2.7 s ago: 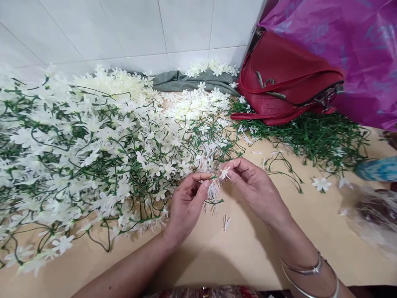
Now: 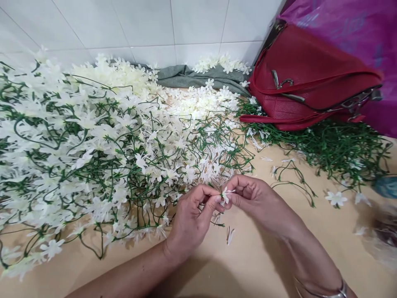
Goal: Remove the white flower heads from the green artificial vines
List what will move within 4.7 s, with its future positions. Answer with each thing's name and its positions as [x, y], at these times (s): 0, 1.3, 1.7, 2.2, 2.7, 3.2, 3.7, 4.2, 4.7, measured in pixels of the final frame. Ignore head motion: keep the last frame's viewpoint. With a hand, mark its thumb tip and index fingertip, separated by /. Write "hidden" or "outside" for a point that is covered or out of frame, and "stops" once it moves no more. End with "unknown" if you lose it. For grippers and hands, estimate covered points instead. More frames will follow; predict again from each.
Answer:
green artificial vine with white flower: [220, 191] [215, 183] [225, 185] [216, 187] [218, 193] [216, 191] [214, 189] stops
small white flower head: hidden hidden hidden hidden hidden [245, 189] [239, 185] [232, 182] [220, 187]
left hand: [219, 196]/[219, 201] [211, 191]/[212, 183] [215, 195]/[218, 193] [214, 193]/[219, 191] [215, 195]/[216, 182] [211, 192]/[211, 191] stops
right hand: [222, 194]/[227, 197] [217, 202]/[216, 205] [235, 174]/[233, 174] [221, 172]/[218, 171] [231, 188]/[233, 195] [252, 189]/[248, 188] [245, 186]/[244, 188] [240, 183]/[239, 186] [222, 188]/[222, 193]

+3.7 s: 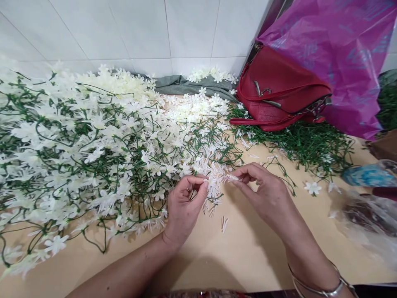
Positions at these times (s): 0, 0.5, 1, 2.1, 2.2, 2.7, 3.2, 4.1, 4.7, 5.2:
green artificial vine with white flower: [208, 181] [207, 180] [208, 182] [211, 184] [211, 184] [213, 179] [220, 183] [224, 176] [223, 181] [222, 188]
small white flower head: [230, 178] [224, 174] [213, 179] [216, 184] [217, 184] [220, 179] [231, 180] [234, 178] [235, 181] [229, 187]
left hand: [206, 184]/[206, 185] [204, 181]/[205, 185] [206, 182]/[207, 186] [209, 186]/[211, 186] [210, 186]/[212, 186] [204, 180]/[209, 174] [204, 172]/[206, 162] [219, 180]/[223, 178] [218, 183]/[228, 180] [222, 187]/[225, 187]
right hand: [235, 178]/[234, 180] [230, 174]/[229, 177] [216, 181]/[215, 184] [216, 183]/[215, 186] [215, 184]/[216, 187] [225, 182]/[227, 187] [228, 179]/[235, 179] [237, 177]/[236, 177] [237, 180]/[243, 181] [230, 186]/[233, 186]

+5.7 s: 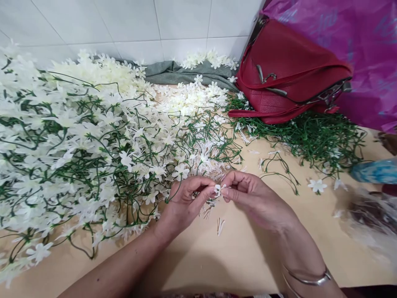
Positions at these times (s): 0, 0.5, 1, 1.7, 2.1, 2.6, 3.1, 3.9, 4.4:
green artificial vine with white flower: [212, 191] [213, 189] [212, 188] [214, 186] [214, 185] [217, 182] [218, 185] [216, 188] [215, 188]
small white flower head: [218, 190] [220, 189] [219, 186] [220, 185] [222, 184] [224, 182] [225, 185] [221, 187] [220, 187]
right hand: [220, 191]/[225, 191] [221, 187]/[225, 190] [221, 185]/[226, 187] [220, 183]/[224, 185] [220, 184]/[221, 181] [224, 180]/[228, 186] [224, 182]/[230, 189] [219, 183]/[224, 189] [218, 184]/[223, 191]

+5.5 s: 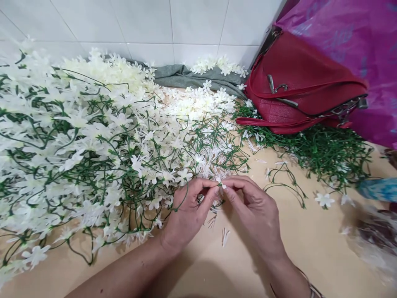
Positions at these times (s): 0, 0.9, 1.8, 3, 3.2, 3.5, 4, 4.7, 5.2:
green artificial vine with white flower: [218, 187] [221, 185] [219, 190] [223, 195] [221, 195] [220, 193] [222, 186] [225, 191] [224, 192]
small white flower head: [223, 186] [227, 184] [223, 190] [228, 194] [225, 194] [225, 192] [229, 183] [232, 188] [231, 189]
left hand: [217, 189]/[218, 188] [217, 188]/[220, 186] [218, 192]/[221, 194] [222, 195]/[221, 200] [221, 194]/[219, 200] [220, 193]/[219, 201] [218, 190]/[221, 190] [221, 192]/[225, 194] [219, 192]/[223, 195]

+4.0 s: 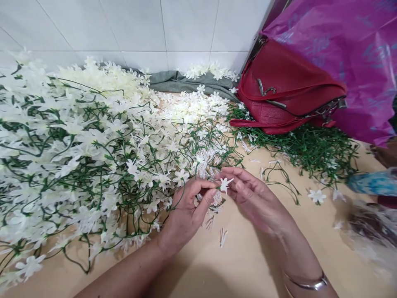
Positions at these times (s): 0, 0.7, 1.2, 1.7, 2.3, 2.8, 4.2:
green artificial vine with white flower: [218, 187] [221, 191] [220, 192] [220, 193] [219, 192] [219, 195] [218, 195]
small white flower head: [225, 184] [227, 188] [227, 190] [226, 188] [224, 190] stops
right hand: [235, 180]/[225, 172] [226, 189]/[224, 189] [225, 193]/[224, 190] [224, 189]/[227, 191] [222, 191]/[225, 194] [224, 193]/[221, 186] [222, 192]/[221, 188]

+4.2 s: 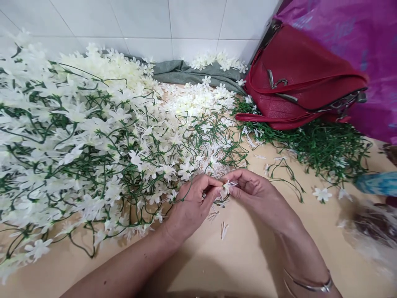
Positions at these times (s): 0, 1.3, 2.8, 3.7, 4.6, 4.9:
bare green vine stem: hidden hidden [237, 164] [228, 207] [219, 225] [222, 220]
left hand: [217, 187]/[220, 190] [218, 188]/[218, 192] [204, 218]/[218, 214] [220, 208]/[222, 194] [217, 231]/[214, 241] [219, 218]/[219, 220]
right hand: [225, 186]/[224, 183] [222, 185]/[225, 187] [245, 160]/[244, 165] [239, 204]/[232, 214] [221, 151]/[219, 155] [251, 141]/[248, 141]

